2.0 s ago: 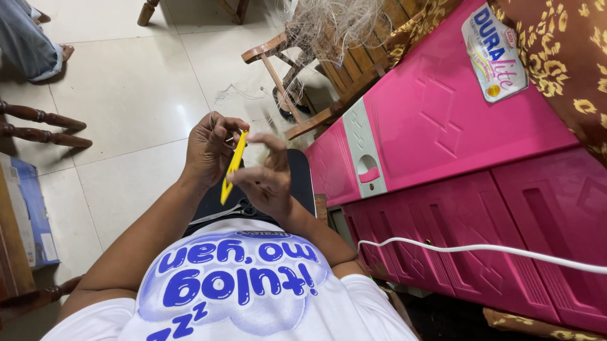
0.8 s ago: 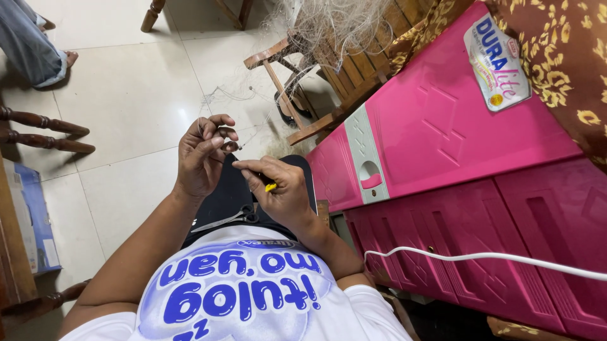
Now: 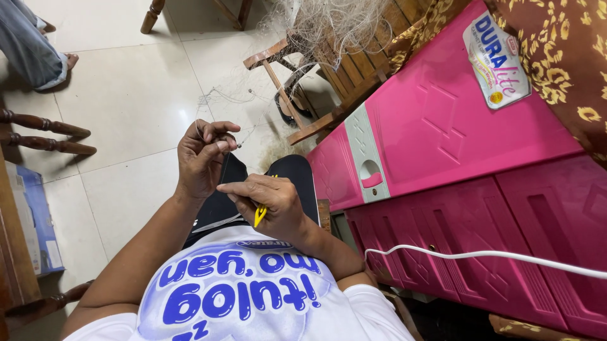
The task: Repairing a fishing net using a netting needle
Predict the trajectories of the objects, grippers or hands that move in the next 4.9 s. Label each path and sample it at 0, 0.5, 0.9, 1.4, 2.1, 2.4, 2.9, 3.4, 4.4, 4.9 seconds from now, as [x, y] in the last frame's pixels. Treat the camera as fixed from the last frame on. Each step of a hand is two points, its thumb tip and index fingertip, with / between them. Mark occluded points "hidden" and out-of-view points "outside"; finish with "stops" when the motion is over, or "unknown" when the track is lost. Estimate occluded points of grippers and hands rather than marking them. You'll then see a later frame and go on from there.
yellow netting needle: [262, 210] [289, 192] [254, 173] [260, 171] [268, 172] [270, 170] [268, 167] [269, 171] [293, 162] [308, 157]
clear nylon fishing net: [226, 140] [219, 138] [211, 134] [211, 131] [215, 137] [213, 135] [213, 137] [215, 137] [199, 138] [200, 143]
left hand: [225, 141]/[205, 142] [228, 132]/[196, 138] [193, 139]/[191, 131] [216, 123]/[192, 121] [222, 128]/[199, 128] [222, 128]/[198, 124] [198, 129]/[197, 118] [178, 126]/[235, 91] [143, 120]/[205, 103] [152, 129]/[211, 107]
right hand: [232, 192]/[218, 188] [254, 173]/[248, 172] [242, 161]/[239, 162] [247, 159]/[242, 161] [249, 160]/[242, 164] [250, 158]/[244, 163] [249, 156]/[243, 161] [248, 158]/[242, 163] [276, 150]/[266, 158] [291, 145]/[283, 144]

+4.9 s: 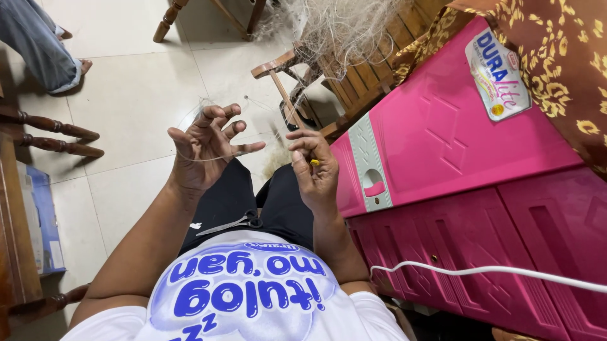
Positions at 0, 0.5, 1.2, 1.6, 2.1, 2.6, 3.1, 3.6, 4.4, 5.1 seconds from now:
yellow netting needle: [314, 163] [293, 127] [298, 117] [263, 130] [212, 193] [178, 239] [167, 279] [178, 287] [268, 142] [263, 144]
clear nylon fishing net: [211, 147] [218, 147] [223, 148] [225, 147] [221, 133] [220, 136] [227, 130] [228, 129] [224, 136] [231, 144]
left hand: [167, 132]/[223, 113] [179, 133]/[226, 119] [188, 139]/[229, 135] [192, 136]/[232, 132] [206, 139]/[231, 125] [241, 140]/[230, 126] [248, 135]/[238, 120] [250, 135]/[240, 124] [246, 132]/[232, 125] [250, 135]/[239, 130]
right hand: [298, 151]/[290, 150] [313, 136]/[293, 114] [294, 119]/[277, 125] [264, 132]/[262, 128] [204, 214]/[194, 219] [166, 273]/[159, 274] [190, 300]/[164, 307] [197, 295]/[169, 310] [265, 143]/[267, 133] [252, 144]/[261, 128]

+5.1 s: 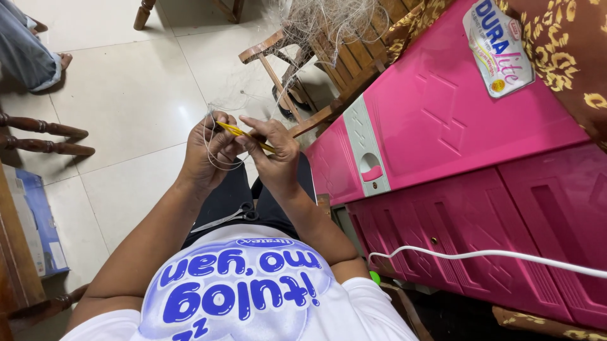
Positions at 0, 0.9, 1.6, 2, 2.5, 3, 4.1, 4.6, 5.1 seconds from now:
yellow netting needle: [247, 136] [265, 149] [302, 159] [292, 189] [323, 156] [323, 133] [312, 147] [321, 177] [259, 206]
clear nylon fishing net: [214, 137] [197, 130] [185, 125] [182, 125] [190, 126] [194, 123] [197, 123] [190, 120] [193, 119]
left hand: [234, 127]/[223, 122] [216, 121]/[206, 120] [205, 121]/[194, 111] [205, 121]/[191, 109] [218, 120]/[198, 110] [222, 120]/[203, 115] [228, 126]/[201, 110] [212, 120]/[192, 103] [220, 123]/[197, 103]
right hand: [235, 137]/[243, 119] [250, 152]/[245, 147] [275, 155]/[270, 154] [266, 178]/[259, 177] [290, 144]/[286, 141] [309, 120]/[304, 120] [287, 148]/[272, 123] [281, 175]/[278, 177] [242, 206]/[239, 205]

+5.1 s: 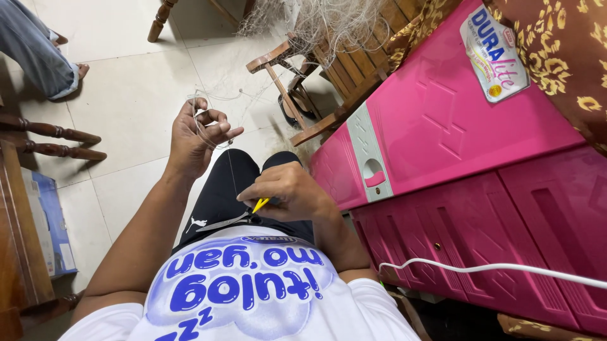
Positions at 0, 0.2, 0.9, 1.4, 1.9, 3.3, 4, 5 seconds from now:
yellow netting needle: [262, 202] [272, 186] [254, 118] [253, 122] [258, 125] [404, 175] [353, 167] [253, 124]
clear nylon fishing net: [201, 121] [198, 121] [206, 128] [206, 130] [207, 130] [202, 122] [205, 120] [218, 127]
left hand: [227, 124]/[205, 106] [222, 121]/[203, 106] [228, 128]/[214, 114] [227, 129]/[213, 114] [229, 131]/[217, 116] [231, 123]/[207, 111] [230, 110]/[207, 115] [238, 121]/[223, 121]
right hand: [246, 201]/[243, 201] [259, 191]/[248, 187] [258, 120]/[250, 113] [254, 123]/[248, 115] [253, 127]/[250, 118] [414, 181]/[420, 172] [354, 169]/[358, 164] [254, 123]/[261, 115]

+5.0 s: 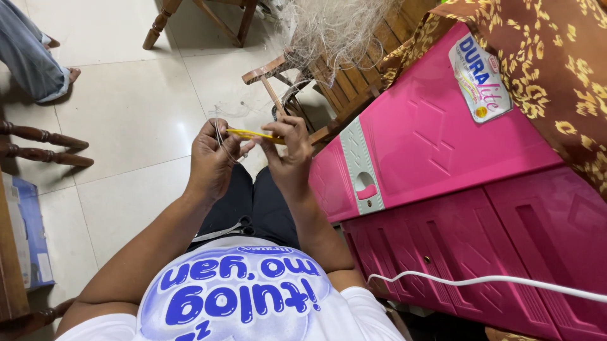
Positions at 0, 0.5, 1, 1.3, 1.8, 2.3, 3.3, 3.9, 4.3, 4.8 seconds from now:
yellow netting needle: [256, 135] [294, 174] [261, 186] [264, 206] [264, 203] [238, 205] [243, 168] [261, 147] stops
clear nylon fishing net: [220, 137] [215, 129] [208, 126] [204, 124] [213, 131] [211, 132] [205, 133] [220, 143] [223, 144] [226, 142]
left hand: [240, 132]/[225, 132] [234, 124]/[218, 128] [224, 115]/[210, 121] [228, 118]/[207, 118] [238, 133]/[215, 124] [240, 138]/[217, 125] [222, 138]/[210, 123] [212, 128]/[223, 130] [200, 122]/[229, 132] [213, 127]/[235, 134]
right hand: [256, 135]/[264, 127] [289, 175]/[293, 171] [243, 187]/[240, 176] [241, 195]/[234, 191] [239, 194]/[232, 175] [221, 215]/[215, 169] [248, 171]/[238, 185] [252, 143]/[251, 137] [252, 144]/[255, 138] [257, 142]/[258, 139]

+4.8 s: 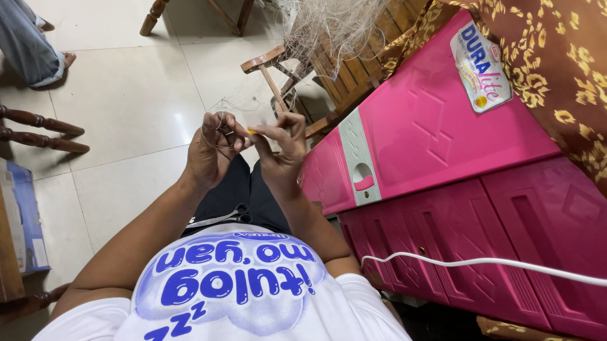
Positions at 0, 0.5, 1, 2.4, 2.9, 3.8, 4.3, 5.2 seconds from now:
yellow netting needle: [254, 133] [312, 138] [310, 138] [251, 165] [282, 145] [250, 175] [225, 166] [219, 156]
clear nylon fishing net: [222, 131] [202, 119] [205, 116] [189, 104] [177, 100] [193, 96] [189, 100] [183, 104]
left hand: [209, 114]/[231, 123] [216, 123]/[212, 113] [204, 119]/[214, 113] [191, 108]/[185, 110] [182, 104]/[182, 105] [201, 114]/[192, 110] [222, 141]/[192, 115] [212, 121]/[188, 118]
right hand: [253, 130]/[255, 126] [304, 141]/[302, 128] [298, 123]/[298, 119] [238, 165]/[232, 175] [270, 143]/[263, 151] [246, 171]/[236, 174] [221, 160]/[211, 164] [222, 164]/[225, 133]

